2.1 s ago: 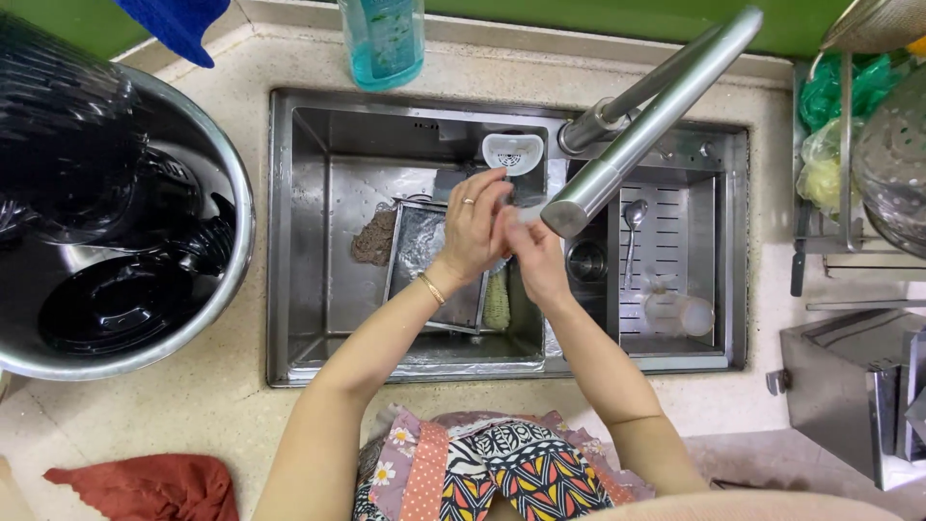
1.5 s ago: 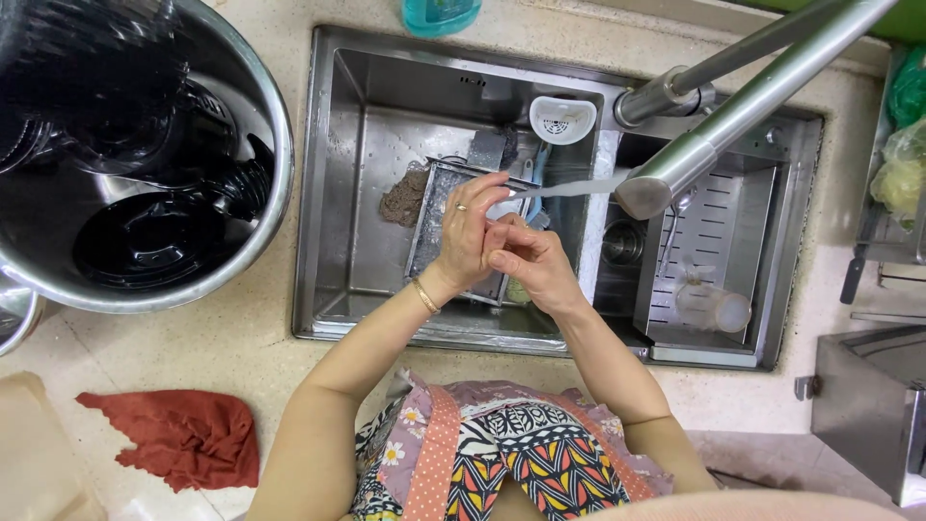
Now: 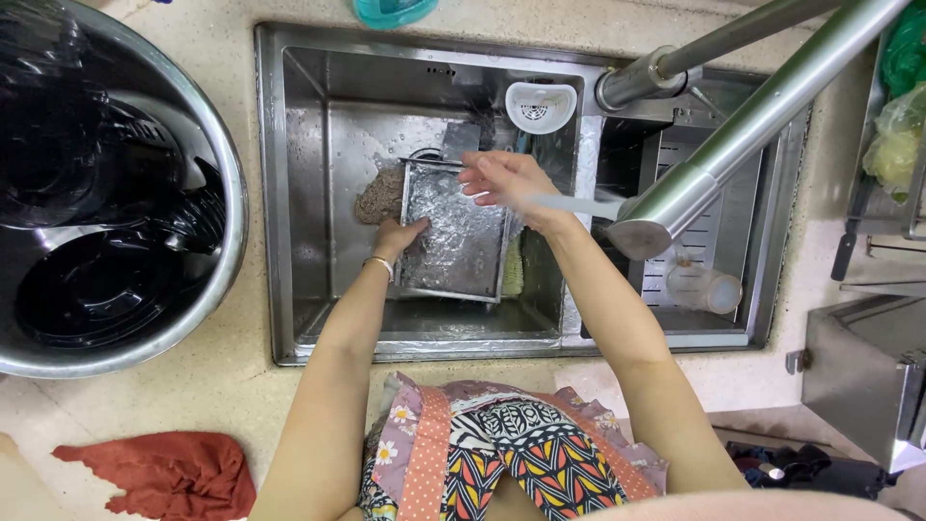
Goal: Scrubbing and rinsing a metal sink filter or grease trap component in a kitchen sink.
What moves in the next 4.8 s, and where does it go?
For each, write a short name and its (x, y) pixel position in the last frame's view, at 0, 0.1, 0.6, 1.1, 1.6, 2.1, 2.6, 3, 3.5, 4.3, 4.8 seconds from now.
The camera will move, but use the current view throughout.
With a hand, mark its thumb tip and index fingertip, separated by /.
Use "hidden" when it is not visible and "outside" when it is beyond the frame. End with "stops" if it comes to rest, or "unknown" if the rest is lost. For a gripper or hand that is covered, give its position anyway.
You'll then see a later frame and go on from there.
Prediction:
rectangular metal tray with tab handle: (454, 232) (467, 236) (451, 207) (409, 203) (437, 218) (489, 238) (480, 196) (477, 169) (490, 187) (489, 228) (450, 189)
light blue long-handled scrub brush: (522, 148) (522, 148) (522, 148) (501, 150) (552, 179) (524, 207) (483, 234) (465, 213) (398, 232) (447, 240) (488, 177)
left hand: (425, 225)/(396, 224) (435, 229)/(418, 230) (419, 190)/(412, 203) (342, 189)/(347, 209) (356, 192)/(363, 200) (422, 195)/(432, 196) (406, 178)/(415, 192) (394, 173)/(411, 190) (406, 186)/(410, 188) (416, 219)/(422, 226) (424, 223)/(409, 227)
right hand: (481, 161)/(467, 158) (479, 160)/(463, 158) (487, 152)/(476, 144) (493, 184)/(519, 145) (527, 216)/(525, 211) (513, 190)/(495, 173) (460, 221)/(456, 204) (444, 252)/(449, 249) (427, 262)/(438, 254) (433, 217)/(434, 182) (486, 184)/(491, 166)

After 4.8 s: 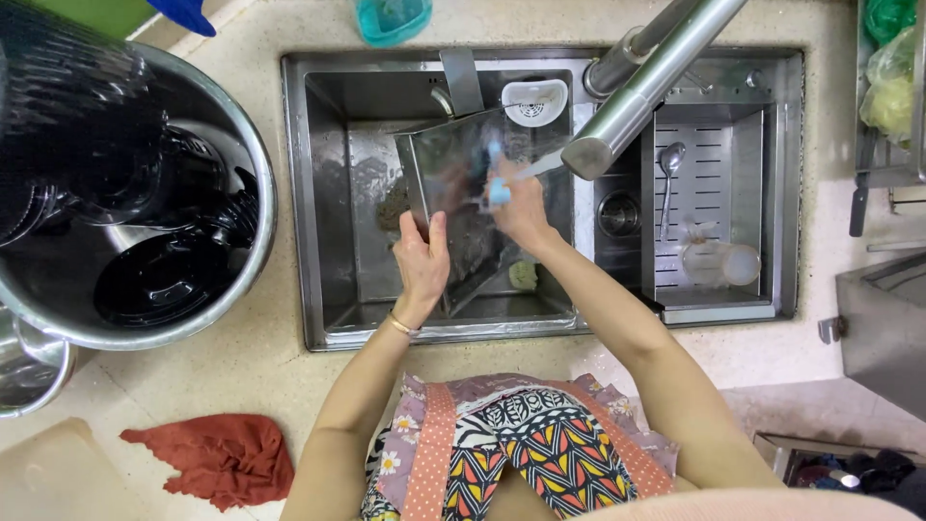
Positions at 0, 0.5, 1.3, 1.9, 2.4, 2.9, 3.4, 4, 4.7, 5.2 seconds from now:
rectangular metal tray with tab handle: (460, 188) (441, 176) (461, 189) (477, 226) (475, 207) (468, 232) (471, 249) (474, 211) (418, 212) (461, 242)
light blue long-handled scrub brush: (496, 177) (491, 223) (593, 295) (578, 236) (588, 269) (620, 221) (596, 221) (565, 215) (517, 155) (517, 232)
left hand: (439, 223)/(426, 230) (416, 207)/(408, 214) (430, 230)/(437, 235) (482, 256)/(495, 271) (465, 251)/(470, 242) (429, 216)/(430, 217) (430, 222)/(425, 224) (470, 252)/(476, 225) (474, 234)/(466, 216) (469, 249)/(466, 228)
right hand: (496, 184)/(499, 167) (483, 250)/(485, 250) (541, 263)/(540, 236) (523, 220)/(525, 199) (542, 237)/(532, 225) (567, 195)/(567, 190) (535, 207)/(523, 217) (521, 230)/(512, 244) (523, 239)/(521, 217) (523, 224)/(521, 203)

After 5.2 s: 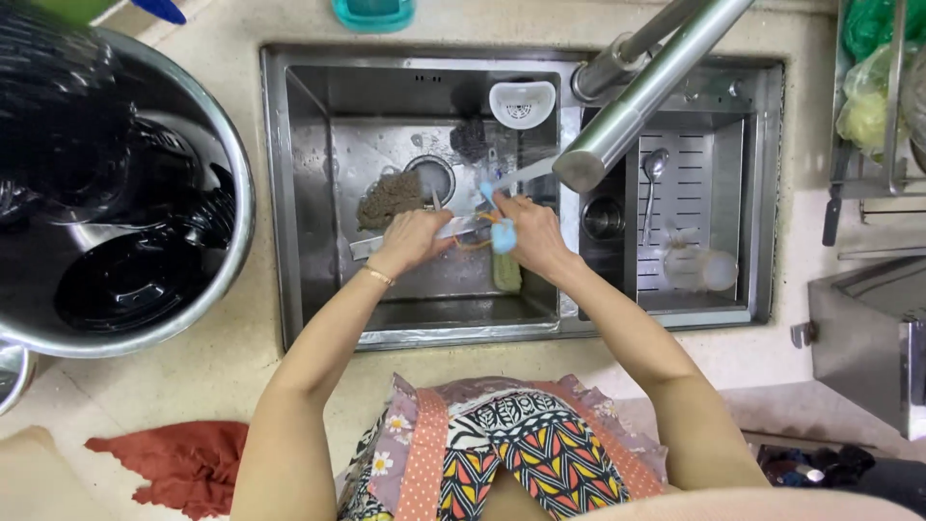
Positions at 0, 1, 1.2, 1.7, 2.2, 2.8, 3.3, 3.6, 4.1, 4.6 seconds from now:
rectangular metal tray with tab handle: (441, 227) (439, 208) (426, 204) (419, 209) (414, 199) (402, 181) (401, 153) (410, 145) (398, 134) (411, 124)
light blue long-handled scrub brush: (498, 217) (590, 153) (591, 166) (545, 202) (530, 91) (548, 172) (525, 198) (515, 223) (538, 179) (513, 228)
left hand: (449, 235)/(447, 213) (480, 210)/(457, 207) (477, 219)/(462, 201) (468, 210)/(452, 199) (480, 232)/(477, 231) (478, 230)/(476, 227) (471, 238)/(477, 225) (443, 230)/(423, 213) (424, 231)/(406, 223) (422, 220)/(411, 214)
right hand: (504, 209)/(502, 188) (532, 168)/(525, 176) (535, 165)/(523, 174) (505, 184)/(502, 178) (512, 157)/(516, 150) (511, 176)/(521, 189) (486, 208)/(499, 189) (488, 215)/(499, 198) (498, 174)/(506, 145) (479, 211)/(473, 190)

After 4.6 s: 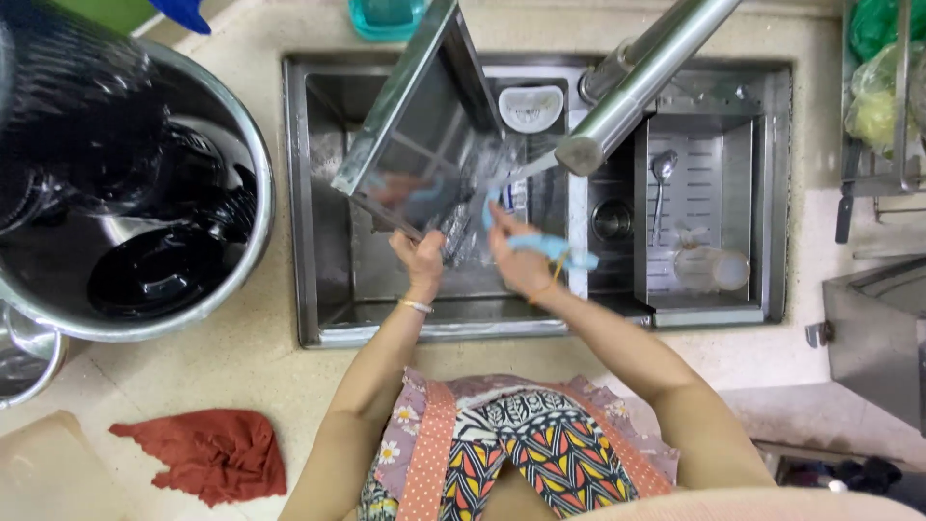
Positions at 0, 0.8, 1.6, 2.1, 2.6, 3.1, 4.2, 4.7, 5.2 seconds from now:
rectangular metal tray with tab handle: (427, 137) (434, 171) (419, 182) (456, 203) (386, 186) (383, 166) (461, 173) (469, 182) (481, 181)
light blue long-handled scrub brush: (528, 240) (539, 203) (530, 251) (510, 249) (482, 245) (444, 240) stops
left hand: (437, 231)/(426, 226) (427, 247)/(419, 245) (371, 247)/(366, 250) (399, 244)/(400, 241) (357, 256)/(357, 250) (366, 241)/(346, 217) (420, 222)/(411, 214) (427, 228)/(422, 213) (430, 229)/(430, 210)
right hand: (494, 223)/(488, 202) (520, 214)/(526, 189) (528, 261)/(529, 214) (483, 104)/(450, 137) (624, 141)/(652, 120) (509, 267)/(513, 264) (500, 239)/(490, 225) (497, 245)/(482, 226) (491, 240)/(480, 228)

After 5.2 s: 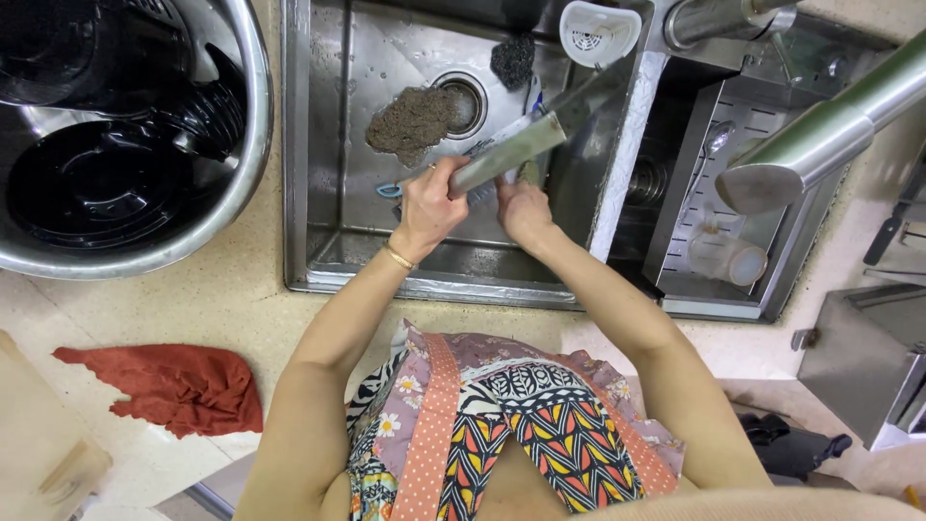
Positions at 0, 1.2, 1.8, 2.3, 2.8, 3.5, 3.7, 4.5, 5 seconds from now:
rectangular metal tray with tab handle: (528, 137) (540, 148) (529, 106) (505, 100) (491, 102) (557, 140) (562, 128) (545, 113) (499, 91)
small white toothbrush: (509, 177) hidden (478, 190) (510, 202) (526, 197) (525, 184) (524, 182) (514, 192) (552, 181)
left hand: (455, 182)/(461, 162) (451, 197)/(460, 174) (435, 185)/(438, 168) (422, 170)/(400, 193) (422, 166)/(408, 175) (462, 205)/(470, 180) (463, 199)/(471, 176) (428, 190)/(426, 173) (425, 164)/(408, 179)
right hand: (510, 196)/(499, 179) (512, 197)/(501, 176) (509, 213)/(492, 183) (532, 247)/(521, 213) (542, 246)/(536, 210) (522, 202)/(518, 178) (529, 207)/(520, 171) (536, 235)/(523, 201) (553, 233)/(555, 196)

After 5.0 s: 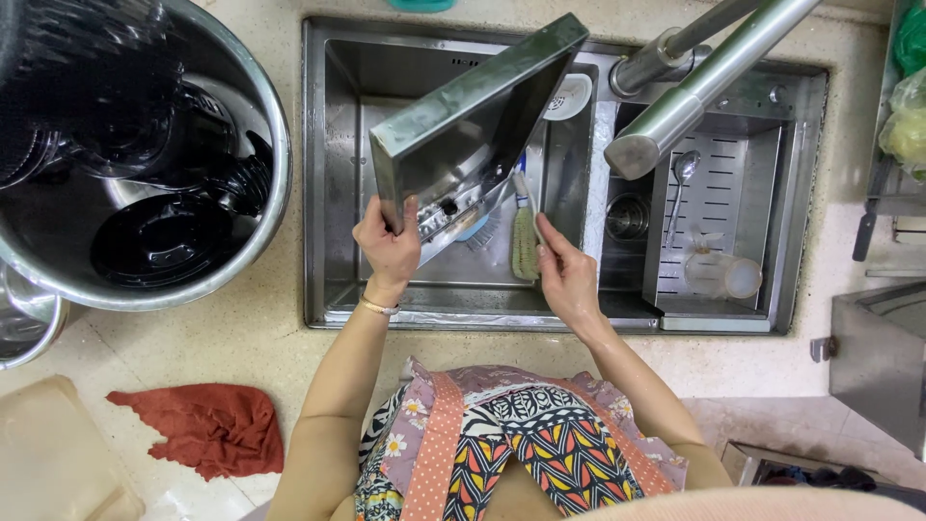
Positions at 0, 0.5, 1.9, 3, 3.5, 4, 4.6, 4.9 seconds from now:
rectangular metal tray with tab handle: (470, 133) (472, 149) (504, 165) (480, 180) (473, 186) (491, 203) (493, 202) (479, 188)
small white toothbrush: (531, 205) (604, 197) (434, 125) (460, 159) (468, 133) (465, 123) (457, 132) (446, 147)
left hand: (414, 199)/(402, 213) (421, 186)/(421, 187) (413, 182)/(438, 193) (398, 165)/(427, 183) (395, 166)/(427, 180) (413, 177)/(433, 206) (416, 178)/(437, 204) (401, 169)/(432, 189)
right hand: (539, 252)/(536, 219) (596, 238)/(608, 208) (450, 163)/(440, 134) (477, 194)/(464, 168) (481, 174)/(472, 146) (483, 165)/(478, 132) (470, 157)/(461, 137) (467, 169)/(455, 156)

